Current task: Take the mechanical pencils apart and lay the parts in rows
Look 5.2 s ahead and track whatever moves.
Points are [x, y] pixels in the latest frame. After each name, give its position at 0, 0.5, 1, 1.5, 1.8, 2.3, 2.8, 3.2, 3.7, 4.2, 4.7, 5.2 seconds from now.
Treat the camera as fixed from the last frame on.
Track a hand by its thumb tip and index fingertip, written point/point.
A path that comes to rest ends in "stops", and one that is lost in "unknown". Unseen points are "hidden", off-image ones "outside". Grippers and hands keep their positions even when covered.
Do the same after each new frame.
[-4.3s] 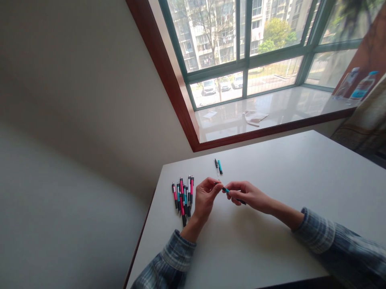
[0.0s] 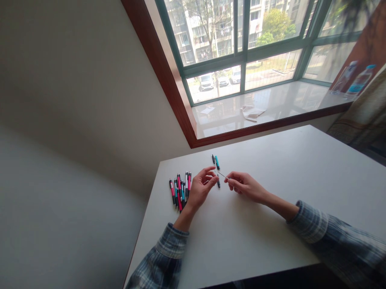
teal pencil barrel: hidden hidden hidden hidden hidden hidden hidden hidden [238, 184] [238, 184] [238, 188] [239, 176]
thin pencil refill tube: [222, 175] [222, 179] [220, 180] [224, 171] [224, 172] [222, 180] [211, 197] [216, 192] stops
left hand: [219, 177]/[217, 169] [219, 178]/[219, 177] [214, 175]/[212, 170] [199, 170]/[198, 166] [214, 180]/[220, 177] [219, 176]/[219, 180] [212, 183]/[211, 188] [215, 179]/[212, 187] [211, 177]/[219, 172] [218, 180]/[230, 175] [222, 185]/[228, 169] [206, 179]/[209, 177]
right hand: [227, 180]/[225, 184] [226, 185]/[225, 189] [226, 184]/[224, 185] [230, 176]/[229, 182] [230, 175]/[228, 182] [226, 183]/[225, 190] [226, 182]/[225, 188] [227, 182]/[226, 188] [227, 187]/[227, 188] [227, 187]/[226, 188] [228, 194]/[227, 196] [235, 179]/[232, 179]

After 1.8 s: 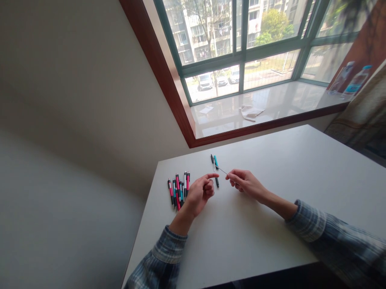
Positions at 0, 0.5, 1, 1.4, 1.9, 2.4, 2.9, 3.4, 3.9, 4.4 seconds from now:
teal pencil barrel: hidden hidden hidden hidden [236, 183] [236, 184] [236, 187] [238, 176] [233, 177] [231, 177]
thin pencil refill tube: [223, 171] [220, 179] [209, 196] [214, 192] [215, 193] [215, 193] [215, 193] [215, 193] [216, 193] [220, 193]
left hand: [213, 180]/[218, 176] [217, 175]/[217, 179] [211, 183]/[209, 187] [213, 179]/[210, 187] [209, 176]/[217, 171] [216, 179]/[229, 175] [220, 185]/[226, 168] [204, 178]/[208, 176] [214, 188]/[215, 185] [218, 186]/[217, 184]
right hand: [228, 175]/[227, 181] [224, 183]/[223, 189] [225, 181]/[224, 187] [225, 182]/[224, 187] [225, 187]/[226, 187] [226, 187]/[224, 187] [226, 193]/[225, 195] [233, 179]/[230, 178] [227, 180]/[224, 180] [226, 181]/[222, 180]

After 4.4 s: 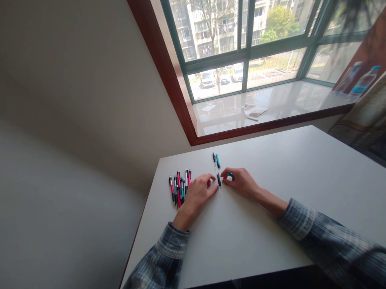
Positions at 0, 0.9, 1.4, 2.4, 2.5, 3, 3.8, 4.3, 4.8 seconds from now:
teal pencil barrel: [230, 176] [229, 175] [225, 176] [224, 173] [224, 174] [225, 170] [232, 161] [228, 168] [230, 166]
left hand: [217, 184]/[216, 182] [217, 185]/[218, 182] [218, 178]/[217, 171] [222, 184]/[219, 181] [224, 185]/[221, 183] [219, 181]/[217, 178] [213, 178]/[212, 175] stops
right hand: [225, 180]/[221, 179] [224, 179]/[220, 177] [226, 179]/[213, 173] [227, 170]/[226, 163] [228, 170]/[226, 163] [230, 166]/[232, 163] [235, 159]/[232, 158] [231, 168]/[228, 162] [230, 169]/[227, 166]

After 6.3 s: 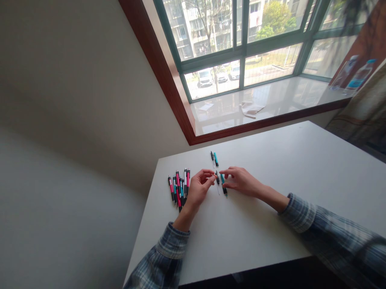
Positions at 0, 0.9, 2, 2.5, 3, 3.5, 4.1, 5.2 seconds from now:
pink and black mechanical pencil: [171, 189] [171, 189] [171, 189] [171, 189] [171, 189] [171, 189] [169, 189] [160, 191]
left hand: [217, 177]/[215, 174] [224, 181]/[219, 176] [214, 175]/[213, 166] [215, 176]/[214, 168] [214, 175]/[214, 168] [211, 175]/[214, 171] [168, 184]/[169, 181] [162, 193]/[164, 191]
right hand: [223, 185]/[218, 175] [219, 180]/[218, 179] [219, 173]/[216, 173] [220, 174]/[216, 173] [220, 174]/[216, 173] [222, 166]/[219, 167] [219, 165]/[217, 168] [227, 161]/[223, 164]

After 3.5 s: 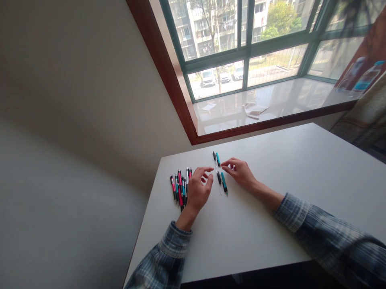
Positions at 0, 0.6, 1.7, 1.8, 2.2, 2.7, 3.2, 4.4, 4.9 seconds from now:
pink and black mechanical pencil: [173, 187] [171, 186] [162, 188] [162, 182] [215, 167] [219, 170] [223, 183] [220, 176] [220, 174]
small silver pencil tip: hidden hidden hidden hidden hidden [210, 160] [211, 172] [210, 167] [210, 167]
left hand: [212, 174]/[215, 170] [170, 182]/[171, 179] [164, 190]/[166, 189] [166, 184]/[167, 181] [217, 168]/[216, 160] [209, 164]/[215, 161] [211, 173]/[221, 161] [211, 166]/[209, 169] [211, 165]/[210, 169]
right hand: [223, 166]/[220, 167] [220, 165]/[218, 168] [228, 161]/[224, 164] [228, 162]/[224, 164] [220, 174]/[215, 165] [222, 171]/[218, 180] [228, 183]/[229, 196] [222, 176]/[218, 179] [223, 170]/[216, 178]

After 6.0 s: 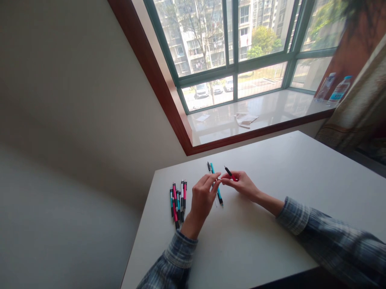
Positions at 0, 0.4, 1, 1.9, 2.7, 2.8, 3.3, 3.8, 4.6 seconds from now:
pink and black mechanical pencil: [233, 176] [231, 176] [235, 174] [226, 155] [226, 154] [226, 154] [226, 153] [219, 183] [218, 185]
small silver pencil tip: [220, 178] [220, 181] hidden hidden hidden hidden [221, 158] stops
left hand: [223, 184]/[222, 175] [224, 185]/[226, 174] [216, 182]/[220, 174] [214, 182]/[219, 177] [215, 182]/[220, 178] [214, 183]/[220, 178] [211, 177]/[213, 172] [209, 171]/[220, 166] [209, 172]/[216, 179]
right hand: [222, 181]/[220, 180] [221, 181]/[220, 182] [235, 179]/[233, 180] [222, 158]/[223, 159] [223, 158]/[222, 158] [223, 159]/[222, 158] [222, 155]/[221, 157] [218, 180]/[215, 188] [217, 182]/[215, 191]

